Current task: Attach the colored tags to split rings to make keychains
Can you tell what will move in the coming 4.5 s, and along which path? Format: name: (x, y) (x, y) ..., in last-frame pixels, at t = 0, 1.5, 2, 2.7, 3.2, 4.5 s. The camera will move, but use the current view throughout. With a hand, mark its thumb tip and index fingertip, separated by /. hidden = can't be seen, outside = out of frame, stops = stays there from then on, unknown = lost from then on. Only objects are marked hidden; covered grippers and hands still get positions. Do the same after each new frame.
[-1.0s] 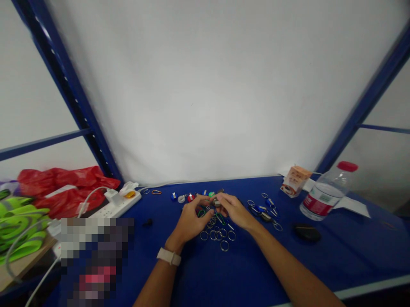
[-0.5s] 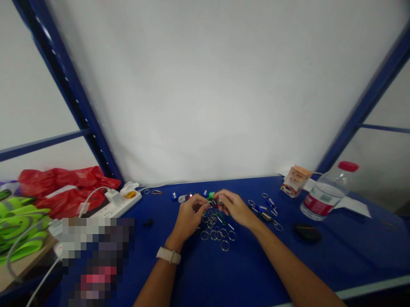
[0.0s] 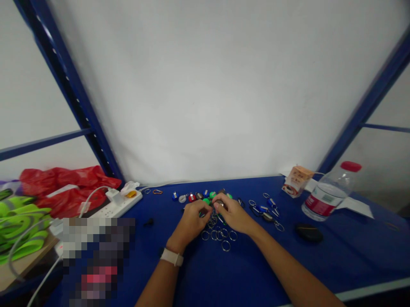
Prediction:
left hand: (212, 211)/(213, 213) (210, 205)/(209, 211) (206, 201)/(206, 207) (207, 200)/(205, 208) (208, 202)/(207, 207) (194, 191)/(192, 201)
right hand: (214, 203)/(213, 205) (214, 204)/(214, 207) (210, 209)/(211, 211) stops

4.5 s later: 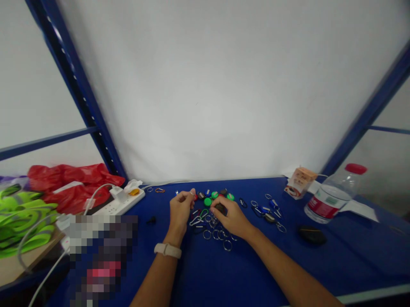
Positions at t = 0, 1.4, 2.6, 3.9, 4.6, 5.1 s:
dark key tag: (220, 208) (232, 191) (232, 191) hidden hidden hidden
dark key tag: (270, 218) hidden (270, 216) (213, 194) (212, 197) (211, 197)
left hand: (197, 190)/(195, 200) (216, 214)/(216, 215) (213, 208)/(212, 214) (204, 197)/(206, 198) (205, 197)/(208, 194) (206, 198)/(207, 192)
right hand: (213, 209)/(213, 211) (239, 195)/(234, 186) (270, 224)/(270, 213) (212, 193)/(219, 177) (207, 201)/(211, 185) (206, 201)/(209, 187)

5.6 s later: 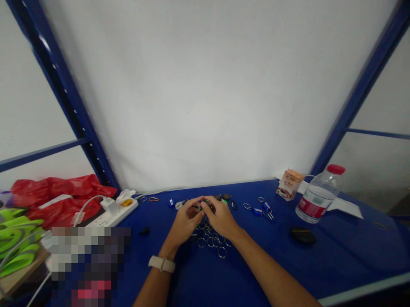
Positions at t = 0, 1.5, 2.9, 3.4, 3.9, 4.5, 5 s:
dark key tag: (199, 207) (198, 205) (179, 196) (187, 201) (190, 202) (191, 202) (194, 204)
left hand: (206, 211)/(205, 198) (206, 210)/(202, 201) (185, 197)/(180, 192) (194, 200)/(192, 196) (197, 200)/(196, 197) (198, 201)/(197, 199) (201, 203)/(199, 199)
right hand: (203, 203)/(200, 200) (205, 202)/(205, 205) (221, 190)/(220, 195) (224, 198)/(223, 202) (226, 197)/(225, 198) (205, 207)/(201, 208) (204, 212)/(206, 216)

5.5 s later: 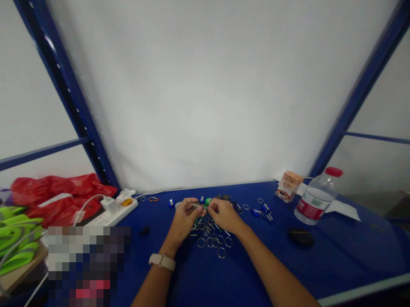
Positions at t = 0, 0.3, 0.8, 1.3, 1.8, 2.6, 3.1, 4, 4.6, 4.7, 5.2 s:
dark key tag: (195, 206) (200, 207) (197, 209) (196, 206) (193, 205) (191, 204) (189, 205) (200, 217) (178, 204) (180, 205) (181, 207)
metal split ring: (204, 208) (207, 210) (206, 206) (203, 207) (201, 207) (200, 202) (201, 203) (209, 199) hidden hidden hidden
left hand: (204, 208)/(199, 202) (207, 210)/(201, 203) (206, 210)/(200, 204) (205, 209)/(199, 203) (199, 205)/(195, 200) (199, 204)/(192, 200) (198, 203)/(197, 198) (209, 214)/(211, 213) (182, 204)/(177, 198) (184, 206)/(180, 200) (182, 208)/(180, 200)
right hand: (209, 208)/(210, 212) (211, 213)/(211, 216) (211, 203)/(213, 209) (207, 212)/(207, 215) (204, 211)/(202, 216) (204, 204)/(203, 204) (205, 203)/(204, 208) (211, 196)/(210, 199) (205, 216)/(204, 219) (206, 212)/(205, 216) (211, 206)/(210, 211)

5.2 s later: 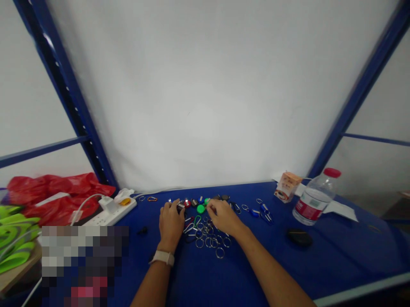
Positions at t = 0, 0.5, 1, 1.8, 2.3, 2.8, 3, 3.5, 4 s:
blue key tag: (255, 213) (248, 204) (242, 195) (205, 204) (199, 203) (181, 194) (184, 195) (187, 196) (194, 200)
metal split ring: (245, 207) (245, 207) hidden hidden hidden hidden hidden hidden (200, 206)
left hand: (181, 208)/(179, 200) (186, 204)/(182, 204) (188, 202)/(187, 203) (204, 211)/(207, 198) (202, 207)/(203, 197) (185, 198)/(183, 190) (184, 197)/(182, 189) (189, 198)/(188, 190) (195, 203)/(196, 194)
right hand: (210, 206)/(209, 211) (251, 211)/(252, 206) (240, 198)/(242, 199) (206, 198)/(206, 212) (203, 203)/(205, 214) (210, 200)/(214, 211) (220, 196)/(221, 204) (235, 197)/(237, 199) (202, 212)/(201, 214)

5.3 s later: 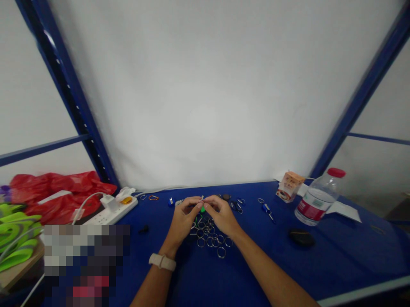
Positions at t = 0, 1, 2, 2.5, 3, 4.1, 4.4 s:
blue key tag: (266, 207) (266, 207) (266, 207) (252, 194) (208, 208) (194, 197) (195, 200)
metal split ring: (202, 201) (212, 198) hidden hidden hidden hidden hidden
metal split ring: (261, 200) (261, 200) hidden hidden hidden (201, 203) (201, 203)
left hand: (203, 205)/(203, 203) (199, 207)/(201, 208) (193, 210)/(201, 209) (194, 208)/(201, 207) (208, 215)/(210, 204) (198, 203)/(196, 193) (199, 203)/(197, 194)
right hand: (203, 204)/(202, 203) (212, 196)/(213, 205) (244, 194)/(244, 192) (248, 195)/(249, 190) (208, 198)/(205, 201) (203, 206)/(203, 206) (204, 205)/(205, 209)

